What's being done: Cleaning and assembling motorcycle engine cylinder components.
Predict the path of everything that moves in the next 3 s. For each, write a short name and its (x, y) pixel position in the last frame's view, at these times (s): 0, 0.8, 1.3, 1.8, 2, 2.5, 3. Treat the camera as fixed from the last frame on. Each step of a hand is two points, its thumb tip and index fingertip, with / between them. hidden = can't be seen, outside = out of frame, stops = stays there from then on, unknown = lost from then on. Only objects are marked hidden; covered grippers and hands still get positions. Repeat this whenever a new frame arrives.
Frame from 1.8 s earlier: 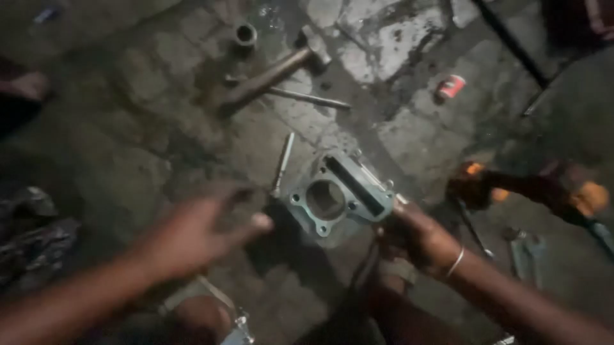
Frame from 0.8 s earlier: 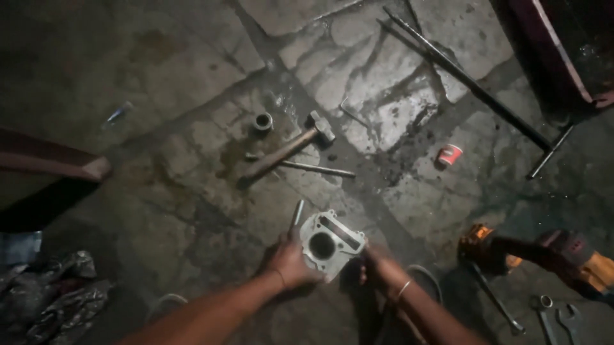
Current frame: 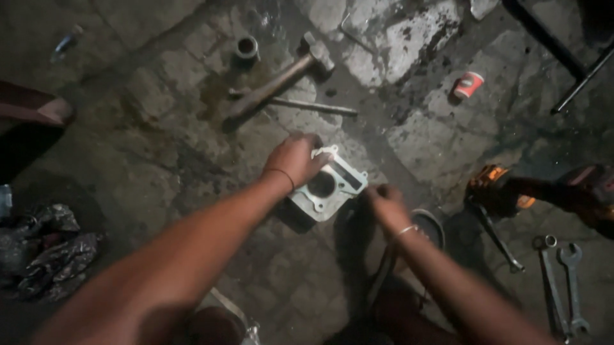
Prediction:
aluminium engine cylinder block: (326, 186) (312, 183) (334, 171) (327, 201) (328, 193) (331, 176) (328, 174)
left hand: (330, 156)/(317, 145) (290, 148)/(281, 142) (309, 150)/(307, 164) (316, 189)/(317, 193) (310, 200)/(308, 186) (300, 205)/(300, 179) (303, 205)/(308, 198)
right hand: (369, 191)/(377, 194) (368, 196)/(371, 193) (367, 174)/(369, 167) (349, 253)/(344, 237) (360, 247)/(349, 236) (383, 211)/(367, 187) (379, 215)/(364, 185)

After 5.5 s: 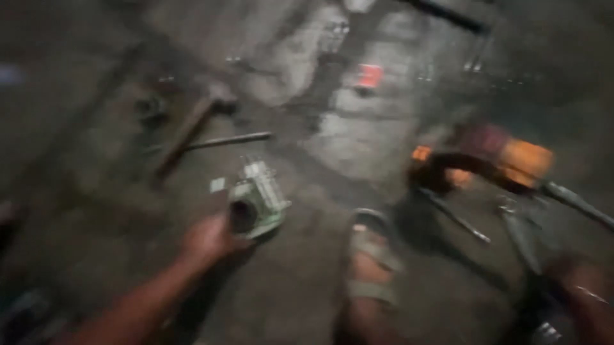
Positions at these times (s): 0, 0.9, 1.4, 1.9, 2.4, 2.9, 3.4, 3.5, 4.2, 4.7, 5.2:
aluminium engine cylinder block: (253, 206) (230, 202) (226, 193) stops
large silver open-end wrench: (445, 313) (445, 313) (445, 313) (347, 260) (268, 216) (266, 217) (283, 212) (285, 213) (283, 218) (286, 209) (289, 207)
left hand: (236, 246)/(222, 220) (240, 237)/(212, 187) (241, 233)/(209, 183) (249, 225)/(211, 181) (237, 211)/(220, 183) (245, 215)/(222, 182) (243, 211)/(219, 184) (242, 210)/(217, 183) (237, 207)/(216, 184) (251, 216)/(216, 183) (252, 211)/(217, 185)
right hand: (423, 240)/(430, 230) (344, 243)/(347, 237) (364, 286)/(364, 275) unknown

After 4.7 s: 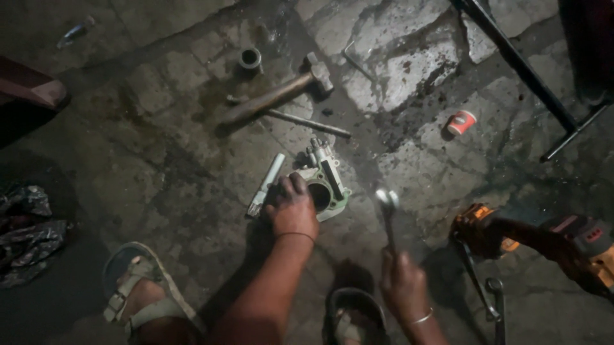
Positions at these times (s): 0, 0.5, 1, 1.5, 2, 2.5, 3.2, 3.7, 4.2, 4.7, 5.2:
large silver open-end wrench: (391, 238) (386, 234) (381, 240) (383, 236) (382, 246) (374, 238) (364, 244) (364, 241) (372, 242) (363, 247) (357, 249)
left hand: (313, 217)/(292, 172) (314, 213)/(292, 174) (315, 221)/(292, 176) (316, 223)/(290, 173) (317, 225)/(291, 173) (313, 214)/(290, 174) (301, 196)/(290, 173) (304, 205)/(291, 175) (311, 215)/(292, 174) (315, 224)/(295, 178) (315, 219)/(294, 177)
right hand: (381, 260)/(385, 258) (383, 256)/(381, 268) (381, 266)/(383, 256) (377, 260)/(380, 261) (374, 268)/(381, 269) (370, 268)/(376, 261) (363, 273)/(366, 271) (366, 274)/(365, 271) (368, 276)/(370, 265) (364, 280)/(366, 273) (363, 279)/(364, 275)

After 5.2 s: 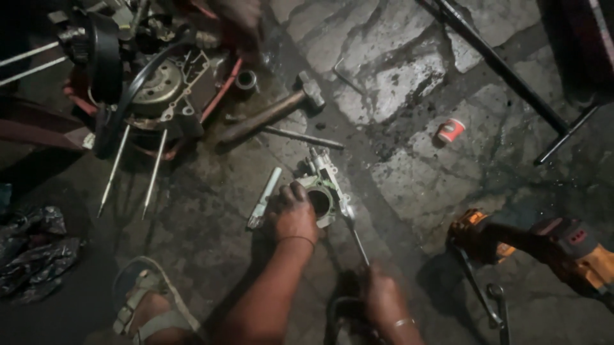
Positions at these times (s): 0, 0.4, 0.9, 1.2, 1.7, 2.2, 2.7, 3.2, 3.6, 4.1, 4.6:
large silver open-end wrench: (362, 251) (372, 243) (378, 263) (383, 282) stops
small green gasket scrap: hidden hidden hidden hidden hidden hidden hidden (399, 170) (367, 141) stops
left hand: (317, 223)/(294, 183) (319, 230)/(292, 181) (331, 220)/(331, 185) (332, 215)/(329, 200) (327, 222)/(330, 211) (228, 320)/(239, 305) (248, 244)/(252, 237) (210, 321)/(223, 306) (247, 269)/(265, 252) (284, 233)/(281, 190) (187, 177)/(178, 160)

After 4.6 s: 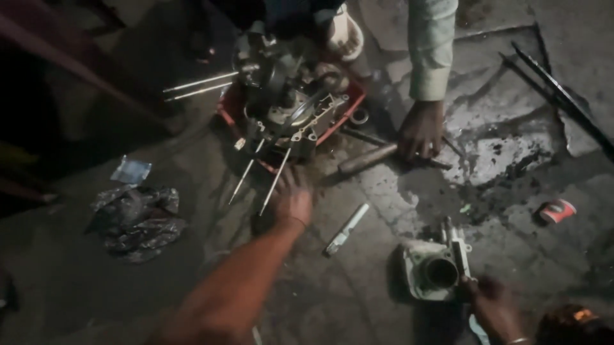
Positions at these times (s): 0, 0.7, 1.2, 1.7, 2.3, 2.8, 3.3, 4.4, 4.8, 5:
red plastic tray of engine parts: (290, 103) (291, 109) (281, 146) (287, 147) (283, 139) (293, 145) (282, 150) (275, 166) (290, 174) (290, 174)
orange and black cordless impact wrench: (585, 328) (585, 328) (585, 328) (585, 328) (585, 328) (585, 328) (585, 328) (585, 328) outside outside
left hand: (304, 192)/(300, 176) (280, 177)/(275, 168) (253, 229)/(245, 220) (268, 223)/(249, 217) (275, 206)/(266, 206) (257, 219)/(254, 222) (325, 184)/(327, 186) (338, 246)/(332, 246) (347, 255)/(333, 243) (378, 265)/(361, 243)
right hand: (465, 276)/(468, 283) (464, 294)/(466, 302) (460, 276)/(466, 284) (462, 278)/(469, 284) (477, 274)/(483, 279) (475, 279)/(482, 281) (479, 293)/(480, 294) outside outside outside

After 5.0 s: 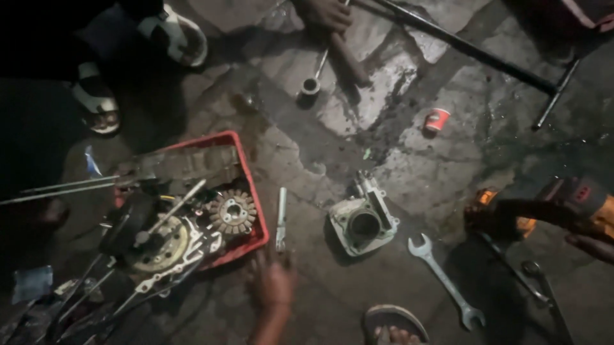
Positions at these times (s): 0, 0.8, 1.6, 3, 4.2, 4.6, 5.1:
aluminium engine cylinder block: (363, 223) (363, 223) (363, 223) (335, 239) (326, 238) stops
large silver open-end wrench: (446, 282) (446, 282) (446, 282) hidden (380, 250) (382, 249) (376, 246)
orange and black cordless impact wrench: (547, 211) outside (599, 203) stops
white-handled scraper knife: (281, 219) (283, 239) (494, 265) (473, 268) stops
left hand: (289, 252)/(267, 241) (287, 290)/(287, 285) (496, 317)/(481, 307) (356, 267)/(303, 237) (340, 259)/(296, 234) stops
right hand: (514, 233)/(534, 209) outside (485, 260)/(494, 253) (428, 286)/(437, 270) (386, 268)/(389, 265) (385, 261)/(391, 258) (381, 263)/(388, 261)

